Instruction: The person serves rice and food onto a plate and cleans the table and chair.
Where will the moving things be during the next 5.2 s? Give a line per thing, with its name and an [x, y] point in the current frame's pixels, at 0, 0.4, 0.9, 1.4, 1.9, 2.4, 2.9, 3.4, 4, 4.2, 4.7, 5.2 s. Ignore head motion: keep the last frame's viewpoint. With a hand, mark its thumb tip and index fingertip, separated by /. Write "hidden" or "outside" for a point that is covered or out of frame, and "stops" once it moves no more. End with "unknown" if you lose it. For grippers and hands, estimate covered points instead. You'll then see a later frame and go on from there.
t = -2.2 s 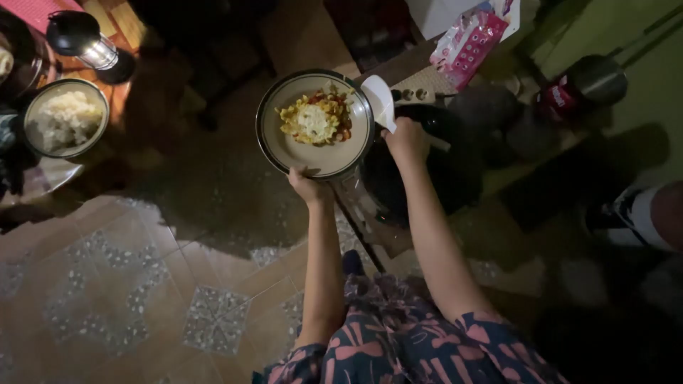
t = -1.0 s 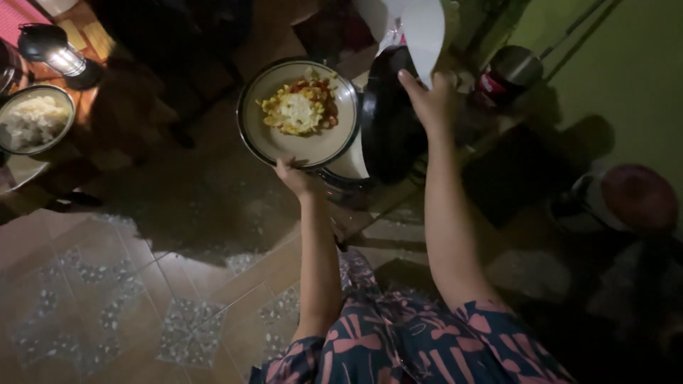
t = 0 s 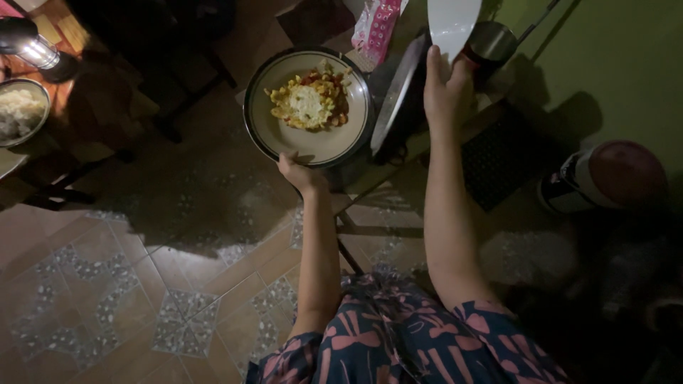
green-rimmed plate with corn stir-fry and rice: [309, 108] [296, 108] [300, 111] [305, 111] [313, 110] [315, 113] [328, 112] [320, 115] [324, 116] [323, 116] [320, 109] [357, 117]
white plastic rice paddle: [452, 32] [451, 31] [377, 103] [400, 136] [399, 146] [394, 156] [404, 164] [400, 162] [396, 154] [393, 155] [390, 156] [415, 139]
black rice cooker lid with metal lining: [403, 94] [415, 97] [534, 162] stops
left hand: [291, 152]/[292, 154] [279, 154]/[285, 149] [290, 152]/[274, 136] [291, 148]/[279, 130] [295, 144]/[283, 127] [296, 144]/[288, 129] [305, 141]/[299, 126] [298, 147]/[291, 129] [300, 145]/[292, 128] [299, 146]/[293, 128] [299, 142]/[290, 121] [332, 142]/[324, 122]
right hand: [433, 50]/[441, 55] [441, 56]/[443, 48] [381, 120]/[385, 115] [399, 147]/[397, 155] [398, 146]/[398, 157] [393, 151]/[395, 159] [408, 163]/[406, 169] [404, 160]/[405, 168] [400, 158]/[396, 160] [395, 157]/[393, 164] [394, 155]/[391, 157] [430, 150]/[421, 152]

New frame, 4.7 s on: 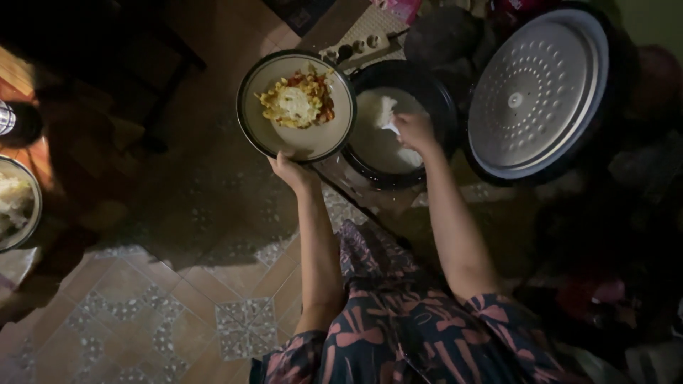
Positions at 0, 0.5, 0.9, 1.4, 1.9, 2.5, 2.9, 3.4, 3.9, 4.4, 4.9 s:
green-rimmed plate with corn stir-fry and rice: [296, 107] [337, 96] [366, 96] [352, 102] [354, 102] [336, 106] [314, 105] [303, 113] [299, 111] [306, 111] [309, 111]
white plastic rice paddle: [390, 121] [407, 96] [377, 107] [369, 93] [355, 97] [338, 95] [396, 79] [401, 107] [399, 116] [400, 126] [393, 131]
left hand: [289, 150]/[272, 132] [323, 135]/[306, 116] [346, 131]/[337, 111] [336, 140]/[324, 118] [337, 140]/[326, 120] [324, 149]/[312, 129] [306, 153]/[290, 132] [299, 160]/[278, 138] [297, 160]/[276, 140] [303, 157]/[282, 137] [304, 157]/[286, 137]
right hand: [393, 118]/[391, 121] [428, 101]/[420, 107] [394, 126]/[397, 114] [388, 121]/[389, 114] [378, 121]/[379, 121] [360, 119]/[358, 114] [407, 94]/[408, 88] [403, 115]/[406, 130] [399, 111]/[402, 124] [397, 116]/[401, 129] [389, 123]/[392, 133]

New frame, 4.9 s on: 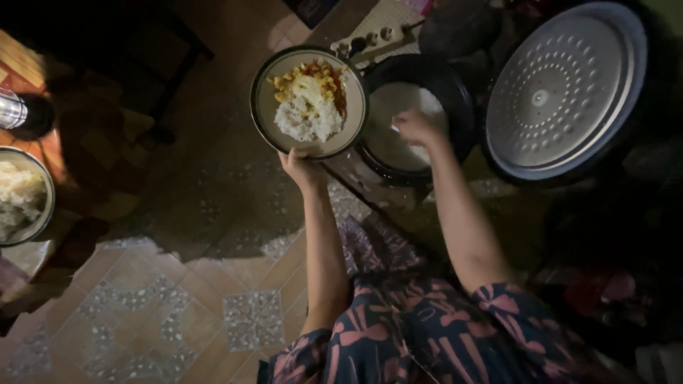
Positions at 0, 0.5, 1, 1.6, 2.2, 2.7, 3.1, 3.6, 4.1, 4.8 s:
green-rimmed plate with corn stir-fry and rice: [309, 103] [295, 97] [326, 94] [353, 84] [359, 82] [324, 85] [321, 85] [349, 83] [338, 81] [344, 86]
white plastic rice paddle: [396, 126] [403, 94] [348, 91] [358, 100] [369, 90] [340, 108] [358, 98] [358, 89] [373, 95] [372, 91]
left hand: [303, 150]/[286, 129] [294, 147]/[269, 127] [315, 138]/[302, 119] [338, 128]/[324, 104] [345, 130]/[330, 107] [315, 133]/[299, 113] [315, 138]/[293, 116] [337, 137]/[320, 110] [327, 138]/[309, 112] [332, 140]/[314, 115]
right hand: [392, 118]/[396, 128] [420, 102]/[414, 106] [369, 114]/[368, 106] [375, 120]/[379, 112] [385, 116]/[387, 109] [367, 123]/[367, 114] [383, 116]/[382, 107] [379, 115]/[378, 105] [391, 116]/[394, 105] [390, 118]/[392, 107]

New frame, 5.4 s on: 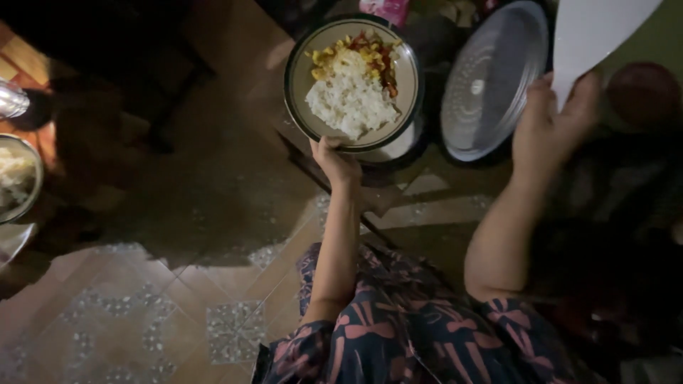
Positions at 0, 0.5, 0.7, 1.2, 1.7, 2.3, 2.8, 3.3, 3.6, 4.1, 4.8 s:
green-rimmed plate with corn stir-fry and rice: [353, 83] [304, 96] [296, 94] [286, 102] [295, 107] [291, 97] [283, 102] [277, 116] [267, 137] [262, 148] [224, 249]
white plastic rice paddle: [587, 37] [485, 30] [477, 23] outside [389, 44] [375, 48] [382, 97] [349, 66] [331, 69] [392, 65] hidden
black rice cooker lid with metal lining: [499, 82] [418, 64] [413, 54] [408, 49] [421, 84] [417, 79] [334, 63] stops
left hand: [333, 139]/[328, 130] [298, 152]/[284, 139] [294, 150]/[273, 130] [296, 153]/[268, 138] [302, 158]/[279, 143] [299, 154]/[278, 137] [295, 156]/[269, 141] [290, 167]/[264, 153] [284, 183]/[256, 174] [280, 197]/[264, 190] [260, 289]/[255, 291]
right hand: [544, 80]/[553, 78] [463, 81]/[487, 46] [473, 57]/[479, 36] [423, 28]/outside [412, 71]/[414, 53] [393, 74]/[394, 42] [405, 110]/[399, 93] [362, 82]/[355, 64] [336, 84]/[334, 67] [301, 102]/[297, 96] [250, 189]/[228, 200]

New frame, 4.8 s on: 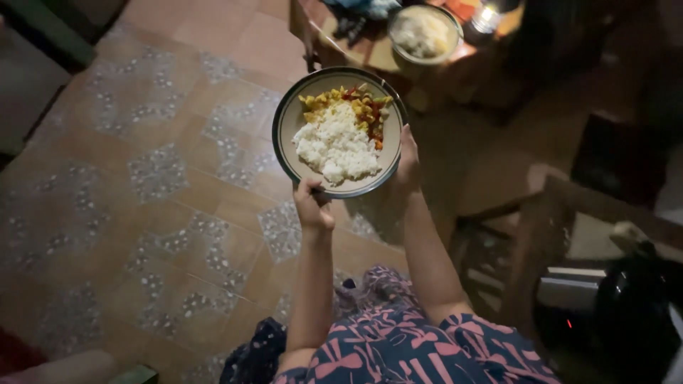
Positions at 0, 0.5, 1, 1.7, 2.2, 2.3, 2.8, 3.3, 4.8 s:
green-rimmed plate with corn stir-fry and rice: [340, 132] [188, 68] outside outside outside outside outside outside outside
blue checked cloth: [363, 11] [363, 11] [363, 11] [363, 11] [363, 11] [363, 11] [363, 11] [363, 11] outside
left hand: [314, 179]/[310, 177] [234, 139]/[230, 118] [231, 49]/[232, 39] outside/[290, 6] [297, 31]/[318, 50] [299, 37]/[318, 55] [290, 46]/[307, 61] [279, 38]/[296, 56] [336, 10]/[338, 10]
right hand: [406, 124]/[384, 114] [323, 83]/[298, 68] [321, 10]/outside [353, 49]/[354, 41] [357, 94]/[361, 88] [360, 97]/[363, 92] [358, 96]/[356, 93] [350, 72]/[348, 68] [389, 103]/[383, 114]

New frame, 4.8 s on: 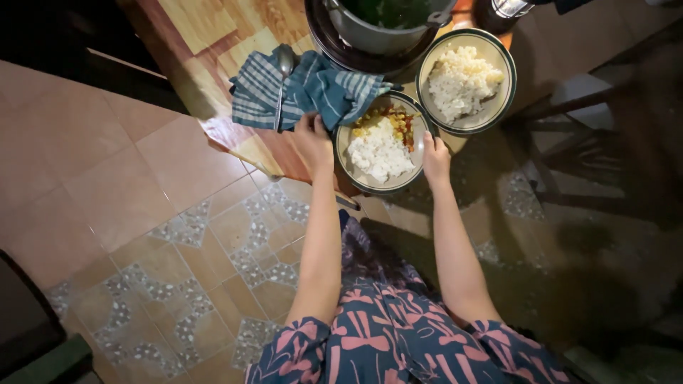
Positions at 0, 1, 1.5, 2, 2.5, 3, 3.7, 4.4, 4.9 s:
green-rimmed plate with corn stir-fry and rice: [385, 142] [336, 179] stops
blue checked cloth: [307, 91] [301, 106] [295, 119] [274, 102] [249, 132] [245, 125] [252, 130] [207, 52] [226, 72]
metal spoon: [283, 82] [283, 82] [270, 113] [232, 109] [215, 114] [243, 104] [280, 94] [345, 83] [349, 73]
left hand: [318, 116]/[316, 113] [299, 122]/[293, 118] [279, 125]/[271, 109] [252, 119]/[255, 118] [243, 125]/[239, 114] [270, 121]/[274, 111] [262, 134]/[252, 111] [224, 92]/[202, 74] [239, 104]/[220, 92]
right hand: [429, 132]/[424, 140] [342, 135]/[352, 94] [323, 137]/[314, 113] [310, 107]/[302, 85] [265, 147]/[259, 121] [266, 103]/[272, 107] [310, 93]/[303, 91] [345, 86]/[343, 86] [361, 68]/[351, 73]

